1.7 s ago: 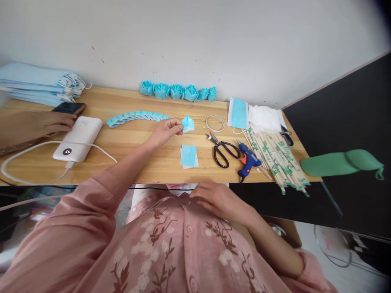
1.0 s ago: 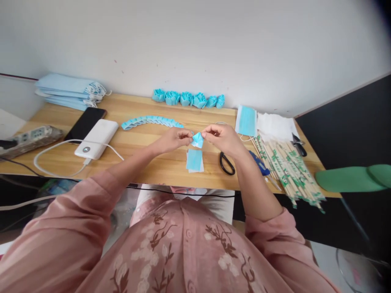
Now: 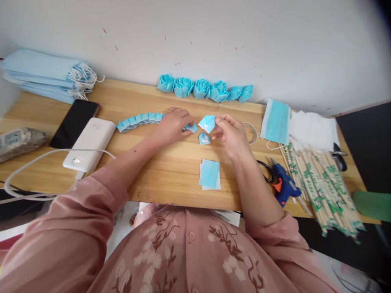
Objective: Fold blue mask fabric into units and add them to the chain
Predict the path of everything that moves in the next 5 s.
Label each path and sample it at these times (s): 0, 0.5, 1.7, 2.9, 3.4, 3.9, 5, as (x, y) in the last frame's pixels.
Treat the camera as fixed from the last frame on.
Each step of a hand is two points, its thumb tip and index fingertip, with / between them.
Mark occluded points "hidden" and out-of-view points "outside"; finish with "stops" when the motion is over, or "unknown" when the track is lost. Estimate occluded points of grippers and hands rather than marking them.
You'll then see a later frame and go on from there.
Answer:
folded blue fabric unit: (207, 124) (193, 136) (201, 133) (205, 128) (205, 132) (203, 133) (199, 132)
chain of folded blue fabric units: (154, 118) (152, 120) (158, 119) (158, 116) (158, 116) (143, 116) (150, 118)
left hand: (191, 129)/(192, 127) (183, 131)/(193, 115) (192, 132)/(199, 124) (156, 106)/(160, 92) (193, 123)/(192, 125) (188, 122)/(189, 124) (194, 122)/(200, 121)
right hand: (213, 117)/(216, 123) (198, 129)/(199, 133) (205, 125)/(209, 132) (211, 125)/(213, 129) (209, 126)/(211, 130) (207, 127)/(209, 131) (205, 126)/(206, 130)

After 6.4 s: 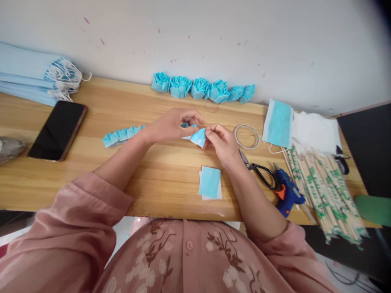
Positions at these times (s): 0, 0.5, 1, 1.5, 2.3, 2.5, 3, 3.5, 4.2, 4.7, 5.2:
folded blue fabric unit: (199, 138) (199, 136) (202, 127) (203, 129) (198, 131) stops
folded blue fabric unit: hidden hidden (221, 135) (221, 135) (221, 135) (221, 135) (219, 131) (212, 135) (206, 138) stops
chain of folded blue fabric units: (139, 129) (141, 129) (142, 130) (144, 131) (150, 135) (152, 136) (154, 136) (149, 136) stops
left hand: (199, 130)/(203, 126) (197, 129)/(204, 123) (196, 122)/(202, 113) (199, 123)/(204, 114) (198, 125)/(203, 117) (198, 126)/(203, 119) (198, 126)/(203, 118) (197, 124)/(203, 115) (197, 126)/(205, 118) stops
right hand: (203, 129)/(205, 134) (209, 124)/(205, 133) (191, 137)/(194, 136) (192, 135)/(197, 137) (234, 130)/(228, 130) (228, 129)/(224, 129) (218, 131)/(217, 129) (212, 129)/(214, 115) (203, 133)/(210, 113) (204, 132)/(212, 109) (206, 130)/(211, 110)

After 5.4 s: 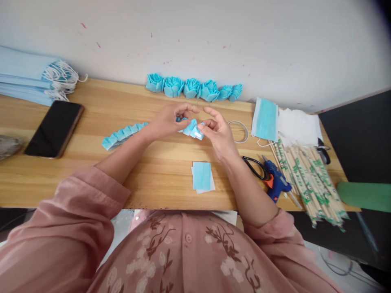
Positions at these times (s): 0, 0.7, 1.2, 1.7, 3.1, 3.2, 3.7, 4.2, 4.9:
chain of folded blue fabric units: (142, 127) (143, 126) (139, 127) (154, 129) (156, 127) (155, 127) (155, 127) stops
left hand: (190, 122)/(197, 114) (191, 123)/(199, 114) (195, 111)/(195, 105) (185, 141)/(189, 142) (195, 133)/(191, 137) (196, 133)/(191, 137) (197, 133)/(193, 136) (189, 125)/(185, 132) (193, 128)/(192, 134)
right hand: (197, 124)/(202, 108) (196, 125)/(201, 109) (195, 125)/(200, 110) (196, 127)/(199, 111) (209, 115)/(202, 109) (202, 120)/(200, 109) (196, 126)/(198, 111) (200, 128)/(200, 132) (198, 130)/(195, 133)

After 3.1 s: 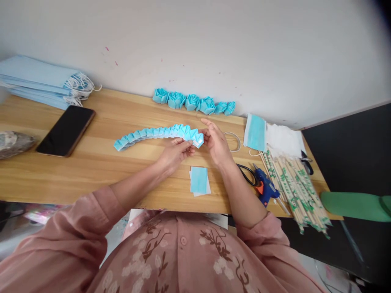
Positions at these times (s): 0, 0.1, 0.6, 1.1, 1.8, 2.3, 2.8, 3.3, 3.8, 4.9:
left hand: (194, 140)/(190, 143) (195, 140)/(190, 144) (195, 140)/(192, 143) (189, 133)/(186, 139) (193, 136)/(191, 141) (192, 135)/(190, 141) (196, 140)/(193, 143) (191, 135)/(189, 140) stops
right hand: (207, 125)/(200, 120) (201, 129)/(199, 120) (195, 134)/(198, 122) (199, 136)/(198, 140) (196, 138)/(194, 140) (196, 136)/(199, 122) (198, 136)/(201, 120) (202, 133)/(201, 128) (197, 135)/(195, 136) (204, 133)/(200, 137)

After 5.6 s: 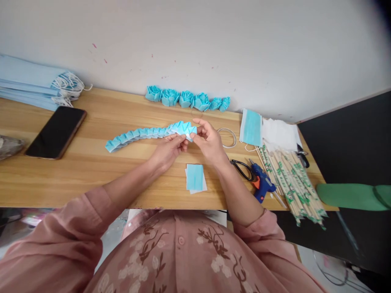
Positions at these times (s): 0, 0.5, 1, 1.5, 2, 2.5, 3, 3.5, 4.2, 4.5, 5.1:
right hand: (190, 135)/(192, 120) (196, 128)/(195, 128) (191, 132)/(188, 134) (192, 132)/(189, 134) (196, 131)/(193, 133) (192, 132)/(190, 136) (194, 133)/(192, 136) (200, 126)/(197, 126) (192, 131)/(192, 118) (193, 130)/(194, 117) (192, 133)/(189, 135)

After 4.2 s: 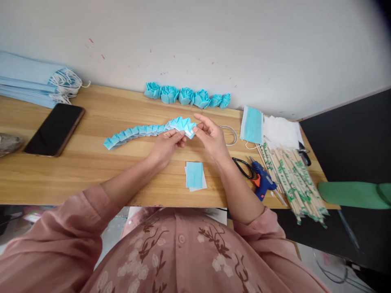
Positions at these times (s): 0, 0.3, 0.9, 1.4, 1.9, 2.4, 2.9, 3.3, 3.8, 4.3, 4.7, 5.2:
small white scrap of tape backing: hidden hidden hidden hidden hidden (201, 126) (167, 193) stops
right hand: (192, 129)/(192, 115) (193, 127)/(194, 114) (191, 130)/(189, 132) (189, 131)/(188, 134) (190, 131)/(189, 135) (203, 128)/(199, 132) (199, 162)/(197, 152) (192, 133)/(197, 120) (194, 132)/(194, 133) (192, 134)/(190, 135) stops

